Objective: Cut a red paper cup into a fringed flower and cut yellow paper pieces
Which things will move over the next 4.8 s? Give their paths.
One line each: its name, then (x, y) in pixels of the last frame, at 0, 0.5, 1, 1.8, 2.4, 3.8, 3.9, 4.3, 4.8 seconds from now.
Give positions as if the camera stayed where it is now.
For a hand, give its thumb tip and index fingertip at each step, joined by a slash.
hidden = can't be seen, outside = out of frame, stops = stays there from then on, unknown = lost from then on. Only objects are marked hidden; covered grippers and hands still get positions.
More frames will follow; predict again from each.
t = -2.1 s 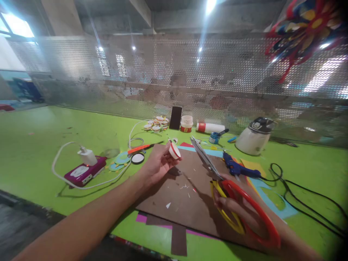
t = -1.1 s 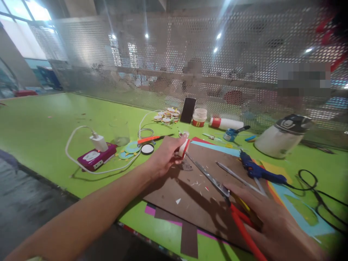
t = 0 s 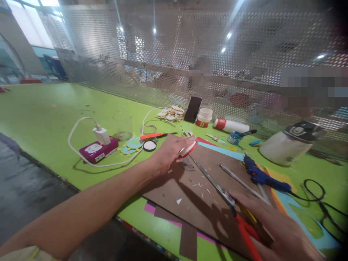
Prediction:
right hand: (239, 219)/(228, 196) (239, 221)/(229, 198) (242, 221)/(231, 198) (240, 220)/(229, 206) (240, 221)/(230, 204) (239, 225)/(229, 201) stops

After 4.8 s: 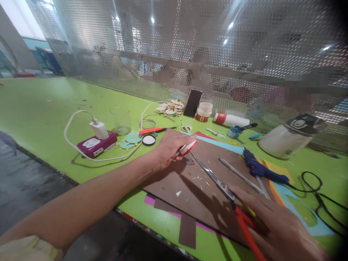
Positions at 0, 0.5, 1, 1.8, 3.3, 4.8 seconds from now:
red and white paper cup base: (188, 147) (190, 146) (201, 137) (200, 138) (197, 135) (199, 138)
large scissors with red and yellow handles: (228, 193) (230, 194) (240, 194) stops
left hand: (200, 137)/(189, 148) (198, 135)/(192, 145) (199, 143)/(203, 133) (200, 144)/(203, 136) (195, 139)/(199, 127) (195, 143)/(201, 126)
right hand: (238, 213)/(228, 193) (238, 213)/(228, 193) (245, 209)/(228, 188) (242, 208)/(226, 188) (251, 208)/(234, 186) (248, 212)/(231, 195)

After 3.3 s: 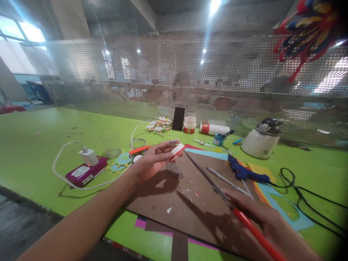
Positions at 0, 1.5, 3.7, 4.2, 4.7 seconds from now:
left hand: (174, 155)/(179, 143) (174, 158)/(180, 142) (175, 161)/(183, 147) (176, 164)/(182, 153) (181, 163)/(179, 145)
right hand: (232, 213)/(217, 193) (230, 217)/(215, 202) unknown

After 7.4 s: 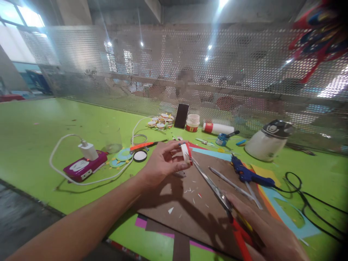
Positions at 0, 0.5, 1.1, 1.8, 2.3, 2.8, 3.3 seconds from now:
red and white paper cup base: (186, 152) (186, 153) (186, 154) (184, 153) (183, 153) (204, 183) (209, 192)
large scissors with red and yellow handles: (225, 202) (225, 202) (225, 203) (226, 204) (235, 198) (250, 188) (246, 198)
left hand: (191, 167)/(190, 144) (191, 167)/(190, 145) (191, 167)/(190, 145) (190, 164)/(188, 145) (189, 161)/(185, 145) (205, 196)/(213, 175) (210, 207)/(219, 187)
right hand: (238, 225)/(225, 197) (237, 225)/(223, 198) (237, 226)/(224, 199) (231, 223)/(222, 199) (236, 217)/(227, 193) (235, 200)/(237, 180) (231, 210)/(231, 187)

